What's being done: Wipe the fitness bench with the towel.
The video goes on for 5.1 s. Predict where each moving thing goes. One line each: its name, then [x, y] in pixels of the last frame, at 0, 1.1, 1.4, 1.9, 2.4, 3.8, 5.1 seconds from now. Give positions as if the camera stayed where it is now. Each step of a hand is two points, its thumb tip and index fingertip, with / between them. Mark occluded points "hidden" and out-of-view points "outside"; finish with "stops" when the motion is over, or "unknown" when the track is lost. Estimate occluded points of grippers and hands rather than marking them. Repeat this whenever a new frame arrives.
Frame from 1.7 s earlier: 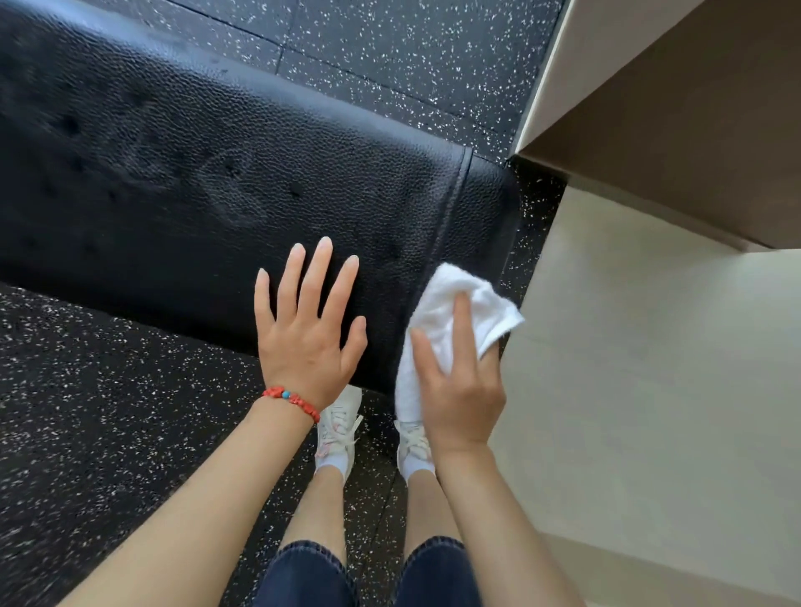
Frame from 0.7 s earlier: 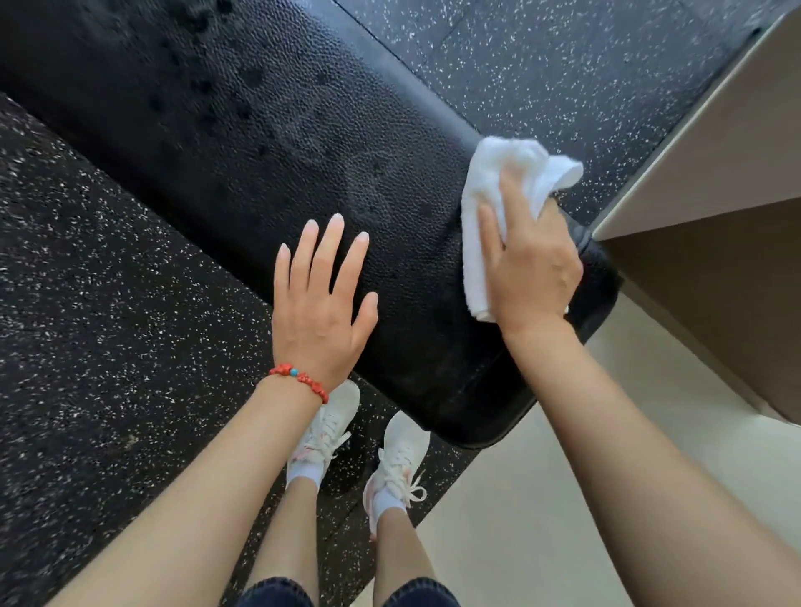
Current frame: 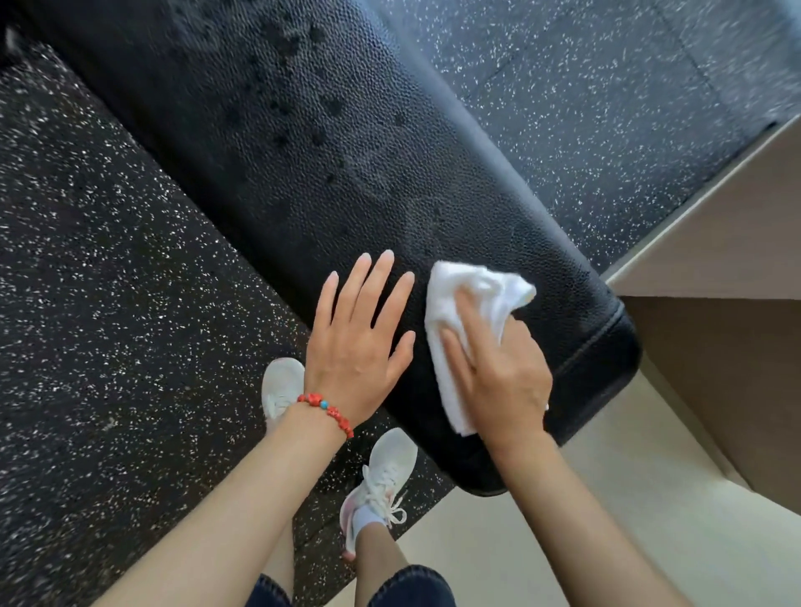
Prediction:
white towel: [476, 340] [382, 180] [347, 182] [311, 199] [303, 122] outside outside
left hand: [402, 322]/[399, 270] [250, 175]/[228, 122] [243, 173]/[223, 118] [240, 166]/[220, 117] [235, 183]/[198, 137] [83, 64]/[49, 18] [77, 41]/outside
right hand: [451, 314]/[470, 284] [371, 151]/[390, 129] [320, 151]/[345, 129] [280, 177]/[298, 147] [267, 106]/[274, 75] outside outside

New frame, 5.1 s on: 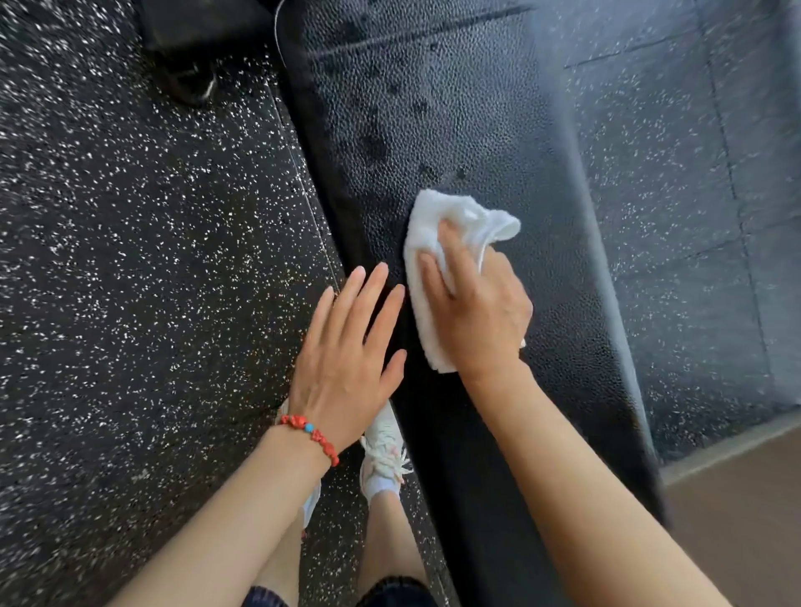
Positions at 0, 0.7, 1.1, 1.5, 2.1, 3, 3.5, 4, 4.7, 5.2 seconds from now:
white towel: [457, 275] [478, 207] [455, 248] [473, 124] [518, 131] [366, 57] [355, 28] outside outside outside
left hand: [395, 340]/[390, 283] [382, 237]/[372, 177] [372, 113]/[381, 63] [337, 86]/[362, 53] [334, 77]/[361, 36] outside outside outside outside outside
right hand: [426, 257]/[446, 229] [451, 171]/[477, 155] [446, 216]/[471, 205] [463, 86]/[490, 83] [524, 83]/[550, 90] [378, 18]/[404, 47] outside/[399, 17] outside outside outside

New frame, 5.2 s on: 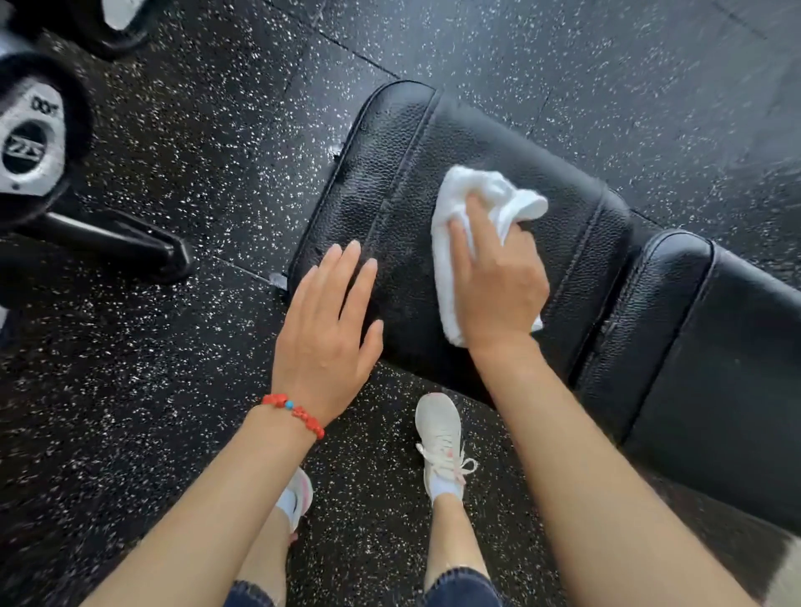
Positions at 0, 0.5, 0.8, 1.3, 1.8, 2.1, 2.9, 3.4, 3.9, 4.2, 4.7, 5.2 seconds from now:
white towel: [483, 250] [392, 303] [420, 175] [397, 301] [421, 311] [567, 319] [530, 386] [535, 497] hidden hidden hidden hidden
left hand: [369, 309]/[361, 259] [318, 317]/[323, 267] [314, 319]/[320, 270] [321, 317]/[325, 268] [365, 314]/[366, 263] [364, 315]/[369, 262] [342, 373]/[346, 307] [194, 486]/[177, 368] unknown
right hand: [460, 219]/[477, 203] [377, 269]/[397, 252] [395, 146]/[416, 132] [395, 272]/[408, 250] [409, 284]/[427, 264] [581, 297]/[577, 292] [525, 361]/[543, 336] [520, 442]/[566, 369] unknown

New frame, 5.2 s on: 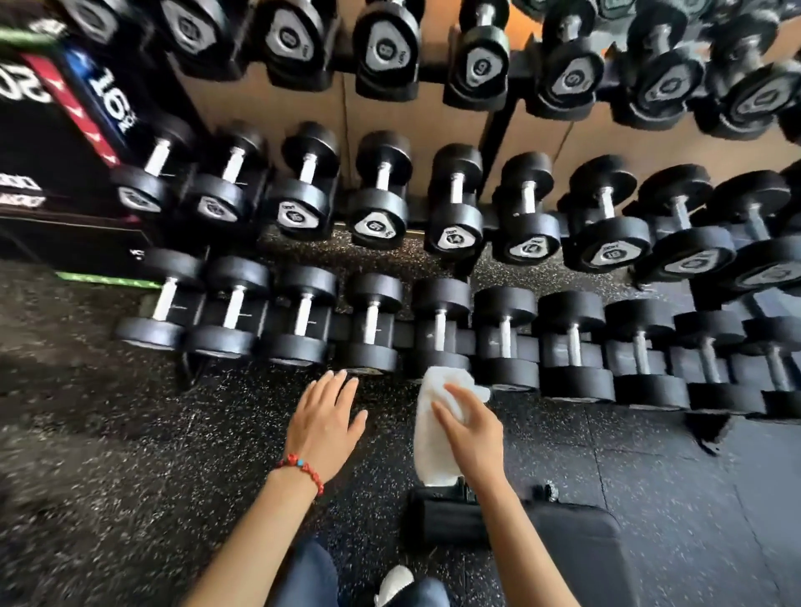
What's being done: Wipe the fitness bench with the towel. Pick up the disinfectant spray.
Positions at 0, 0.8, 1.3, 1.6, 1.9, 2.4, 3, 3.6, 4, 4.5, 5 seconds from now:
white towel: [446, 424] [45, 443] outside outside outside outside outside outside outside outside outside
left hand: [366, 403]/[354, 368] outside outside outside outside outside outside outside outside outside outside
right hand: [433, 402]/[442, 382] [21, 433]/[25, 411] outside outside outside outside outside outside outside outside outside

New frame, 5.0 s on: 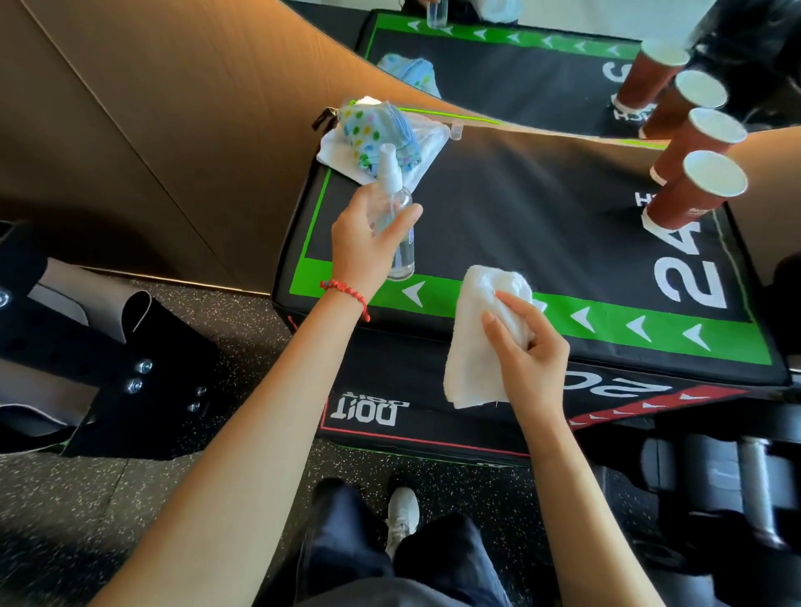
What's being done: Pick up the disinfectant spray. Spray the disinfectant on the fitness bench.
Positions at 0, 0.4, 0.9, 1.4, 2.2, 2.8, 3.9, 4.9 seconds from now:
white towel: [488, 335] [506, 389] outside outside outside hidden hidden hidden
clear spray bottle: [396, 217] [419, 303] [523, 535] outside hidden hidden hidden hidden
left hand: [413, 207]/[395, 193] [437, 264]/[438, 291] [593, 538]/[559, 554] outside unknown
right hand: [485, 313]/[494, 296] [518, 372]/[534, 357] outside outside unknown

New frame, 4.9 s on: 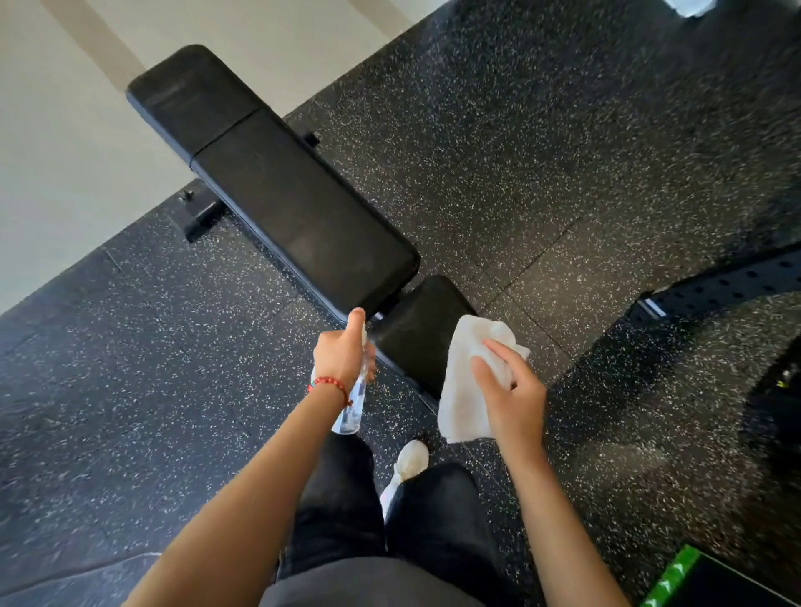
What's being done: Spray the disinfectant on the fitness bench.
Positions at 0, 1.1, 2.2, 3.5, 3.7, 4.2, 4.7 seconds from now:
white towel: [477, 378] [316, 179] [129, 36] outside outside outside outside
clear spray bottle: [354, 382] [198, 199] [57, 34] outside outside outside outside
left hand: [358, 311]/[374, 356] [194, 138]/[219, 180] outside/[73, 9] outside outside outside outside
right hand: [473, 359]/[481, 341] [315, 167]/[318, 149] [132, 30]/[131, 9] outside outside outside outside

